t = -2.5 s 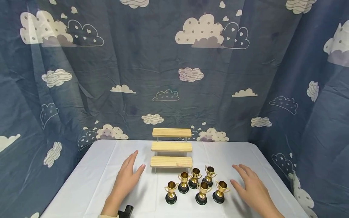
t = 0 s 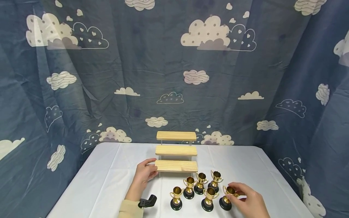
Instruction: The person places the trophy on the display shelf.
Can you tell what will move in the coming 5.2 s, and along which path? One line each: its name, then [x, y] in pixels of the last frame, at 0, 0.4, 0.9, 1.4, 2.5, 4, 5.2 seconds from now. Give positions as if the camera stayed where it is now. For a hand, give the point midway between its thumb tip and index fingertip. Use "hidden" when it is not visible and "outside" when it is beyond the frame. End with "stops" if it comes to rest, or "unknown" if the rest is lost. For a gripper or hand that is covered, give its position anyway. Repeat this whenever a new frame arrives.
small gold trophy with black base: [228, 197] [230, 197] [231, 193] [232, 189] [228, 174] [214, 156] [199, 149]
right hand: [231, 189] [233, 188] [234, 185] [235, 180] [232, 166] [219, 151] [204, 144]

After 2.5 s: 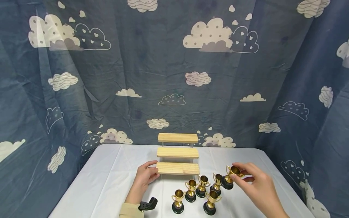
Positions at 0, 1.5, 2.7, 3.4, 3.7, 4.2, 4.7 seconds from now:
small gold trophy with black base: [231, 177] [216, 159] [201, 151] [194, 145] [191, 142] [186, 136] [181, 131]
right hand: [235, 169] [222, 153] [206, 146] [198, 140] [196, 137] [190, 130] [186, 125]

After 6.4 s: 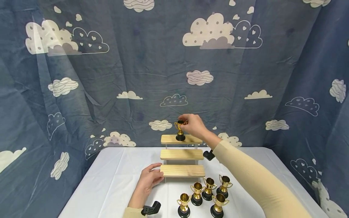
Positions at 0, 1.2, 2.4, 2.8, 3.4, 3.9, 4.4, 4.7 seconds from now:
right hand: [184, 122] [189, 118] [210, 125] [215, 134] [222, 149] [222, 164] [224, 172] [226, 176]

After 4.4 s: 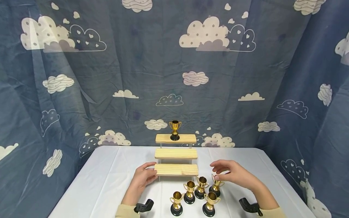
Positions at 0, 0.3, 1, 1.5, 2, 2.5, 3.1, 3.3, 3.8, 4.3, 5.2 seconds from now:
small gold trophy with black base: [216, 185] [216, 185] [217, 184] [216, 183] [217, 181] [217, 179] [215, 173] [214, 172] [210, 167] [203, 162] [187, 151]
right hand: [217, 170] [218, 175] [219, 177] [218, 176] [218, 174] [218, 172] [217, 167] [216, 166] [213, 162] [205, 157] [189, 146]

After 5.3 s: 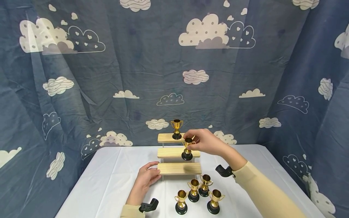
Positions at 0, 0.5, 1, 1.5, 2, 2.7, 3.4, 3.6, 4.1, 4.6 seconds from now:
small gold trophy with black base: [188, 149] [179, 147] [175, 146] stops
right hand: [190, 143] [182, 140] [178, 139] [175, 139] [175, 139] [176, 139] [180, 133] [183, 133] [193, 139] [199, 145]

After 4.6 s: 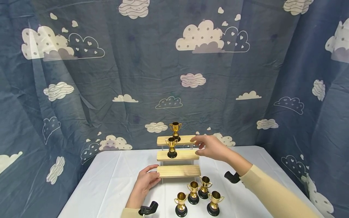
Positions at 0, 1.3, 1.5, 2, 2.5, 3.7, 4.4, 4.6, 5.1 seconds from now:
right hand: [197, 147] [203, 170] [203, 172] [203, 175] [206, 177] stops

